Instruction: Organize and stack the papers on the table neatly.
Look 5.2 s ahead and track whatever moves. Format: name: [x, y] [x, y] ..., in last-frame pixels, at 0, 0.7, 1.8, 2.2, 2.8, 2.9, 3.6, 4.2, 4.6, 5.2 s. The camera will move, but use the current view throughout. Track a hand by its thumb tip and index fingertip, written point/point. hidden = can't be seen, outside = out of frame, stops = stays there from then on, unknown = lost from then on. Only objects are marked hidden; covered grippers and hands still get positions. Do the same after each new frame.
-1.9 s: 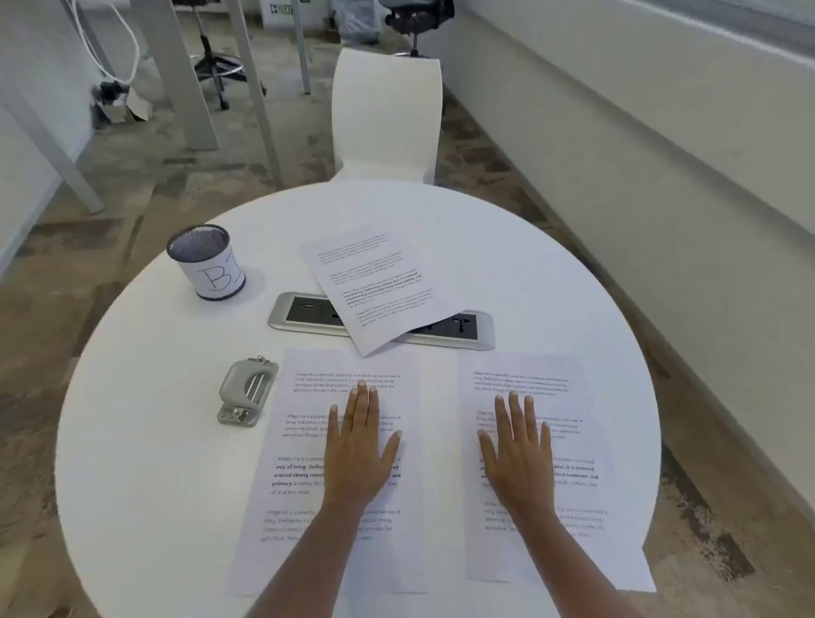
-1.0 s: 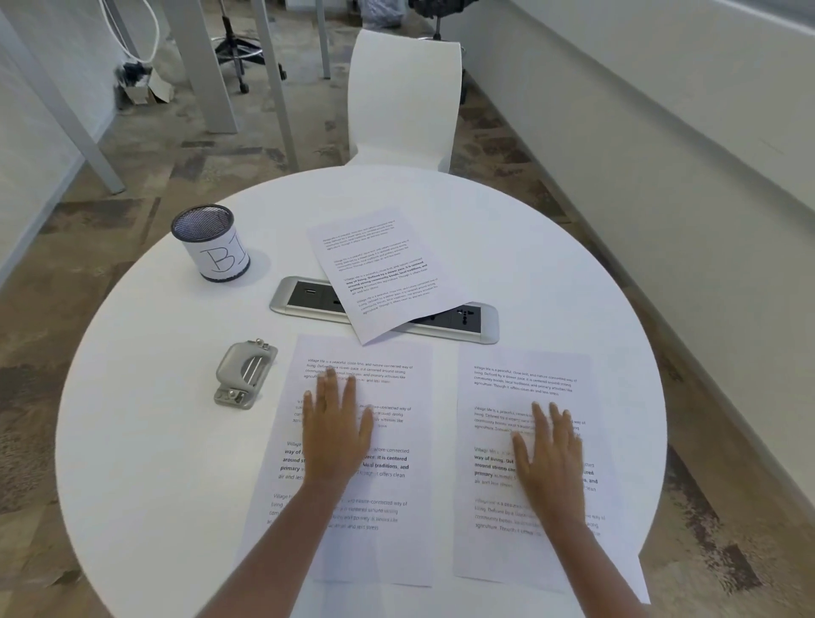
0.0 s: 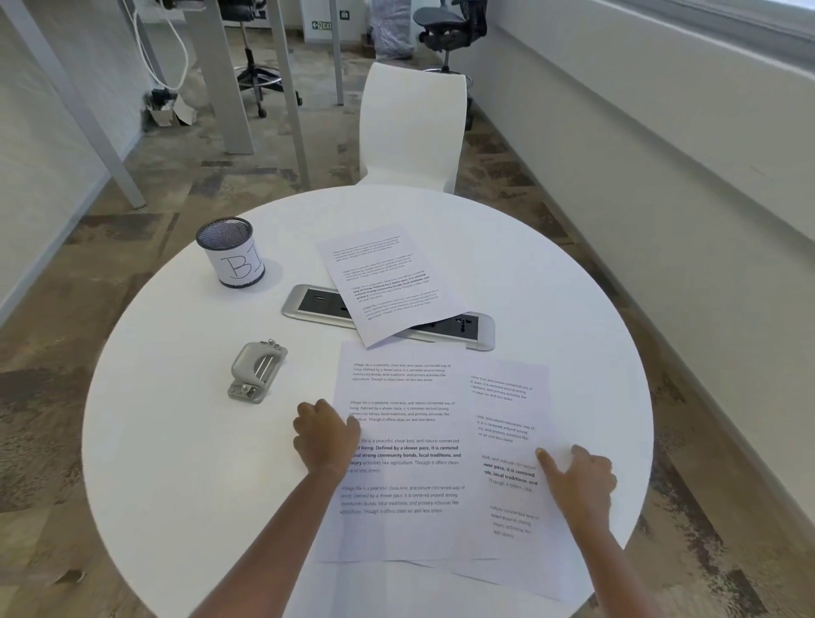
printed paper sheet: [400, 446] [406, 452] [424, 448] [420, 469] [420, 469] [420, 469] [420, 469] [420, 469] [425, 476] [408, 475]
printed paper sheet: [387, 279] [387, 279] [387, 279] [386, 276] [415, 367] [415, 364] [417, 365] [417, 364] [430, 363] [430, 362]
left hand: [348, 416]/[325, 415] [362, 419]/[354, 410] [362, 356]/[373, 331] [365, 358]/[367, 325] [335, 478]/[355, 470] [338, 459]/[350, 455] [372, 393]/[369, 401] [383, 400]/[359, 402] [401, 387]/[398, 398] [373, 385]/[367, 347]
right hand: [540, 454]/[577, 450] [467, 433]/[475, 441] [478, 424]/[492, 416] [488, 425]/[496, 404] [518, 409]/[516, 409] [501, 401]/[516, 392] [442, 425]/[473, 394] [441, 425]/[472, 394] [441, 424]/[474, 393] [461, 415]/[501, 393]

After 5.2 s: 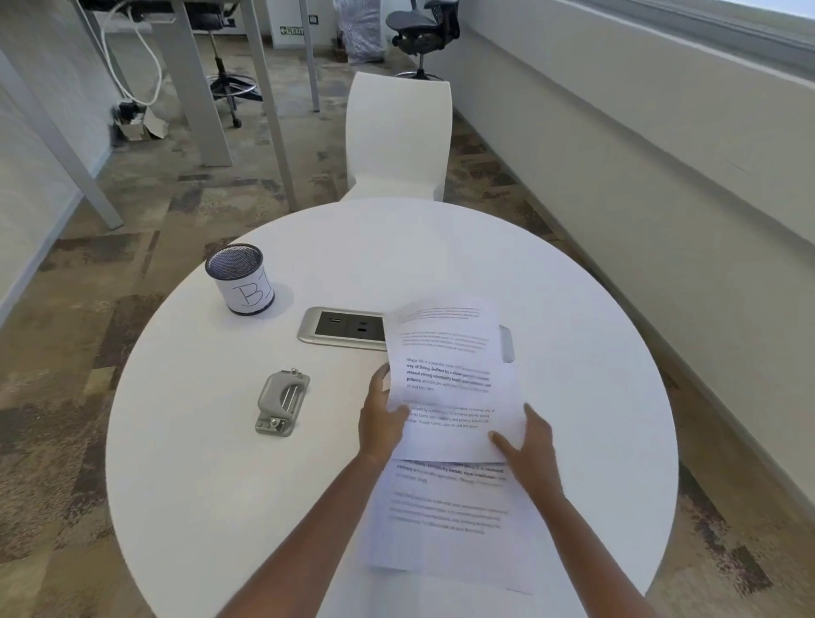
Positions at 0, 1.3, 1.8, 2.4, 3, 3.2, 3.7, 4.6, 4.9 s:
printed paper sheet: [451, 377] [437, 339] [433, 387] [451, 374] [442, 371] [443, 381] [443, 396] [470, 388] [456, 392]
left hand: [405, 409]/[394, 370] [382, 341]/[363, 311] [351, 328]/[288, 271] [349, 358]/[354, 343] [327, 375]/[332, 361] [332, 387]/[335, 371] [333, 406]/[336, 387] [375, 432]/[376, 425] [364, 408]/[370, 398]
right hand: [493, 431]/[528, 405] [474, 369]/[507, 339] [517, 392]/[501, 379] [541, 359]/[534, 368] [515, 406]/[519, 393] [509, 417]/[512, 405] [515, 437]/[515, 424] [497, 430]/[498, 411] [502, 427]/[496, 411]

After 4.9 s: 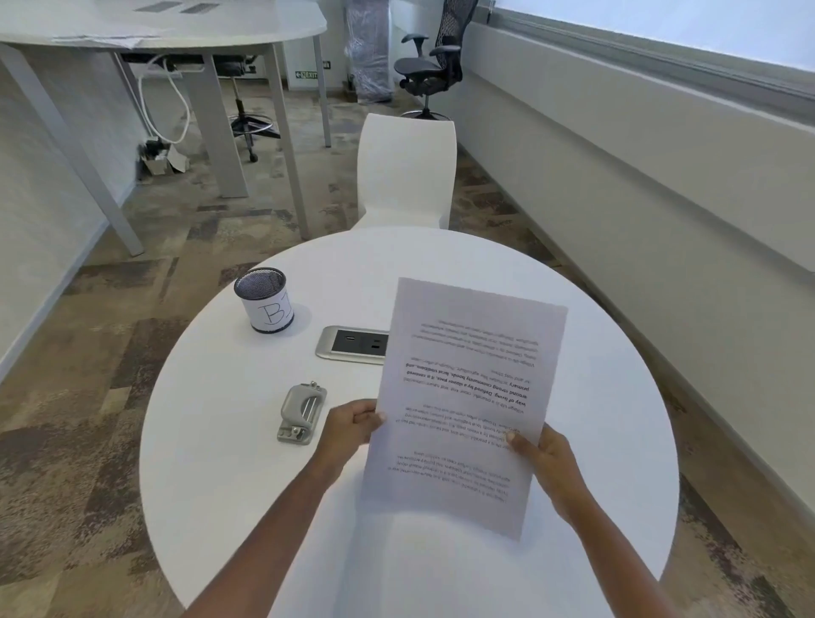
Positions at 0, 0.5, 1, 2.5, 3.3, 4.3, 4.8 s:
printed paper sheet: [465, 401] [459, 371] [450, 383] [457, 434] [457, 386] [452, 400] [459, 425]
left hand: [380, 417]/[385, 407] [378, 394]/[385, 393] [369, 403]/[381, 385] [356, 435]/[351, 420] [352, 398]/[357, 383] [397, 441]/[395, 427] [370, 445]/[374, 441]
right hand: [508, 434]/[502, 419] [502, 408]/[497, 397] [499, 443]/[497, 441] [544, 465]/[539, 447] [542, 435]/[536, 415] [488, 426]/[484, 414] [510, 460]/[502, 450]

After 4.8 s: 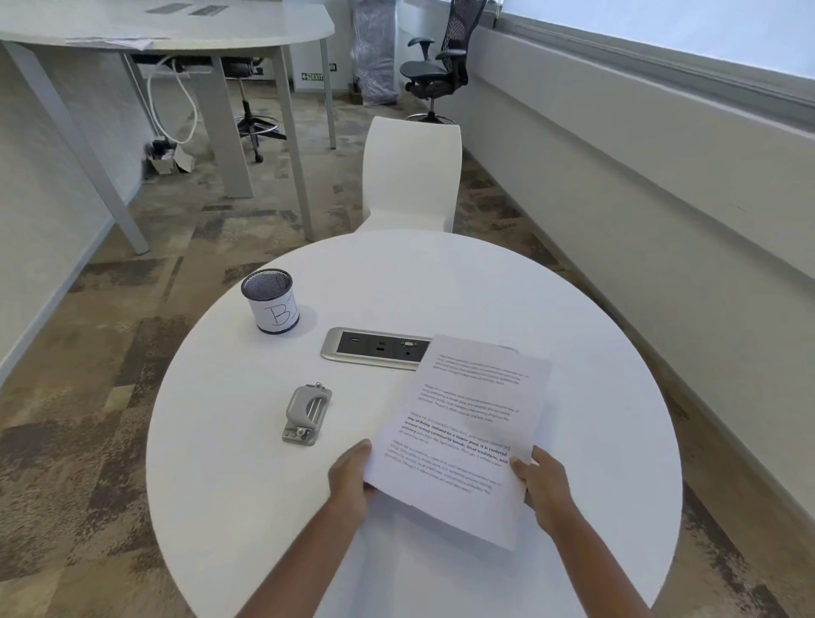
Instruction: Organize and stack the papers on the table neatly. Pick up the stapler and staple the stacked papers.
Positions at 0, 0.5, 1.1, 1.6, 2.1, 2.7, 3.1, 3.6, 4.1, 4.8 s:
printed paper sheet: [463, 428] [470, 366] [448, 385] [438, 382] [446, 367] [444, 425] [429, 432] [422, 440] stops
grey metal hole punch: [307, 413] [307, 413] [307, 413] [307, 413] [307, 413] [306, 412] [310, 411] [334, 413] [341, 415] [348, 414]
left hand: [375, 447]/[378, 443] [391, 389]/[403, 379] [370, 401]/[381, 393] [357, 397]/[366, 392] [365, 386]/[373, 382] [291, 405]/[292, 417] [314, 406]/[300, 410] [333, 412]/[321, 409] [340, 411]/[340, 405] [346, 410]/[350, 411]
right hand: [513, 464]/[506, 453] [515, 417]/[507, 405] [506, 439]/[496, 423] [492, 439]/[483, 422] [498, 419]/[487, 410] [496, 470]/[487, 454] [486, 475]/[478, 456] [480, 481]/[472, 464] [478, 474]/[468, 456] [483, 482]/[473, 463]

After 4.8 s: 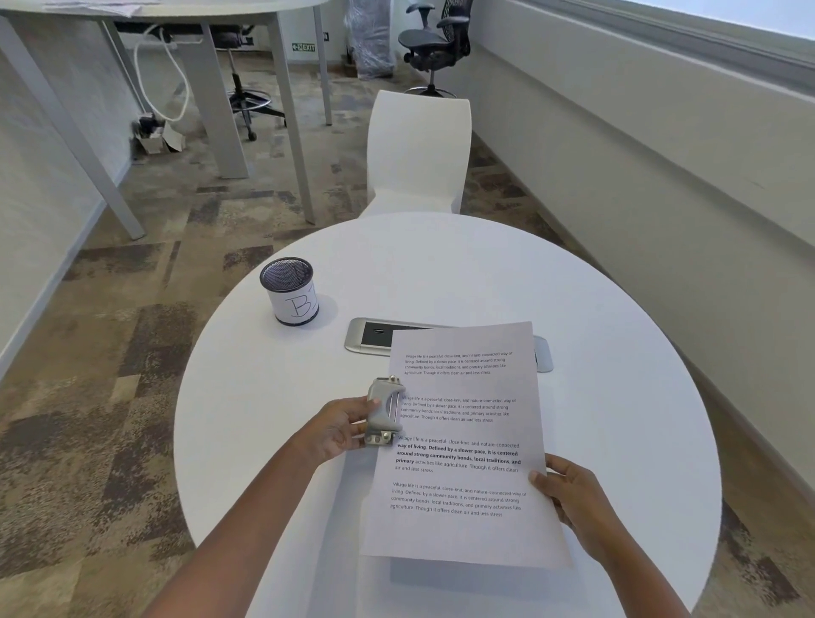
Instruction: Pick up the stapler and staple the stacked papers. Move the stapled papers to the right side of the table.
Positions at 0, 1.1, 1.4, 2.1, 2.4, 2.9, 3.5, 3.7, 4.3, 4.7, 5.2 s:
printed paper sheet: [463, 436] [479, 429] [477, 438] [516, 442] [516, 446] [517, 446] [520, 448] [523, 453] [564, 374] [566, 399] [589, 450]
grey metal hole punch: [383, 410] [401, 404] [399, 410] [332, 406] [329, 408] [331, 397] [333, 397] [326, 408] stops
left hand: [380, 406]/[385, 408] [397, 402]/[401, 399] [398, 404]/[398, 407] [328, 397]/[324, 402] [330, 396]/[328, 403] [334, 399]/[310, 399] [333, 400]/[313, 382] [390, 403]/[389, 392] [459, 397]/[464, 393] [469, 416]/[475, 412] [519, 439]/[515, 431]
right hand: [529, 479]/[517, 460] [543, 471]/[533, 453] [542, 476]/[530, 457] [579, 490]/[570, 469] [580, 493]/[571, 473] [582, 493]/[573, 471] [587, 496]/[576, 474] [590, 500]/[579, 479] [628, 451]/[622, 439] [635, 461]/[620, 457] [671, 465]/[657, 460]

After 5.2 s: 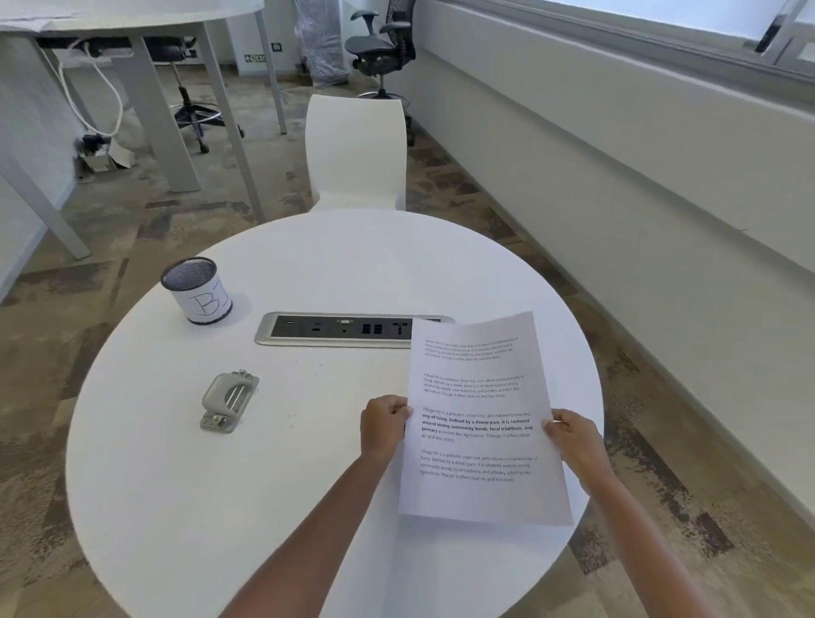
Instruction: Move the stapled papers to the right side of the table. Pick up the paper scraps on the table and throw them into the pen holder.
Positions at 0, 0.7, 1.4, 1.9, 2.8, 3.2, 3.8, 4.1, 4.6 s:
printed paper sheet: [479, 415] [503, 445] stops
tiny paper scraps: [303, 381] [303, 381] hidden hidden [313, 361] [322, 365] [188, 266] hidden hidden
left hand: [407, 410]/[407, 404] [433, 440]/[440, 421] [392, 432]/[396, 407] [261, 427]/[272, 403] [188, 374]/[190, 359] [180, 366]/[193, 360] [181, 367]/[193, 358] [187, 376]/[195, 356] [184, 370]/[193, 355]
right hand: [546, 421]/[537, 418] [569, 450]/[569, 445] [546, 432]/[542, 424] [399, 420]/[393, 416] [324, 366]/[310, 370] [326, 363]/[327, 372] [185, 260]/[187, 266] [203, 266]/[199, 271] [312, 356]/[309, 360]

